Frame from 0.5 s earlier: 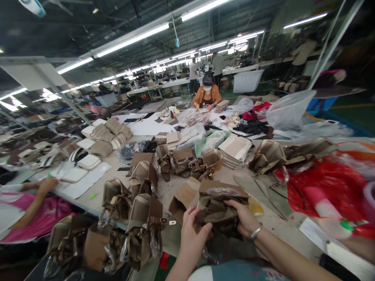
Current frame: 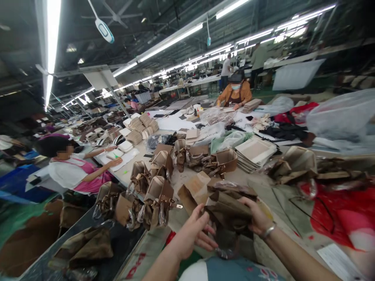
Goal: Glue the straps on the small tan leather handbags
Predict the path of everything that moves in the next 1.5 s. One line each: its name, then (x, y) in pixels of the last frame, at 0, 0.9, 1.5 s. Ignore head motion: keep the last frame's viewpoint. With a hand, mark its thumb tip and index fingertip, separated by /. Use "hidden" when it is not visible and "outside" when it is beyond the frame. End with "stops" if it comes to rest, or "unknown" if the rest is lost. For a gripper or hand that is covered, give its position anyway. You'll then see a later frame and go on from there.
small tan leather handbag: (230, 211) (212, 197) (211, 194)
left hand: (206, 210)/(203, 204) (218, 210)/(219, 208) (222, 206)/(228, 207)
right hand: (238, 202)/(233, 204) (226, 207)/(228, 199) (218, 205)/(218, 200)

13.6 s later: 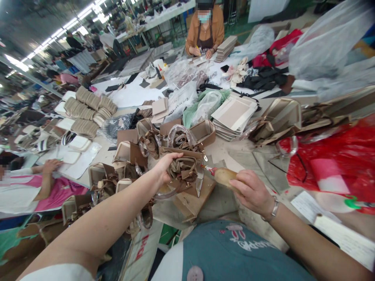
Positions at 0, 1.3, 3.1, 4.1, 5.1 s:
small tan leather handbag: hidden (185, 171) (184, 171) (178, 177) (176, 197)
yellow glue squeeze bottle: (226, 177) (230, 174) (230, 175) (235, 189) (244, 178)
right hand: (235, 188)/(228, 184) (236, 179)/(237, 172) (235, 174)/(236, 170) (243, 185)/(239, 180) unknown

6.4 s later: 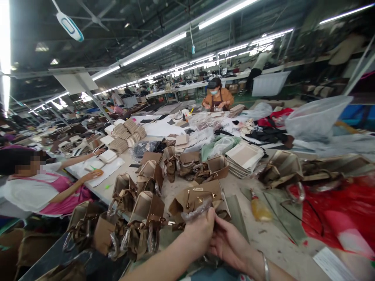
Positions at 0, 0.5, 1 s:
small tan leather handbag: (201, 205) (203, 211) (204, 215)
left hand: (208, 230)/(214, 214) (208, 261)/(213, 251) (184, 244)/(188, 240)
right hand: (212, 214)/(201, 224) (209, 224)/(207, 225) (209, 226)/(201, 233)

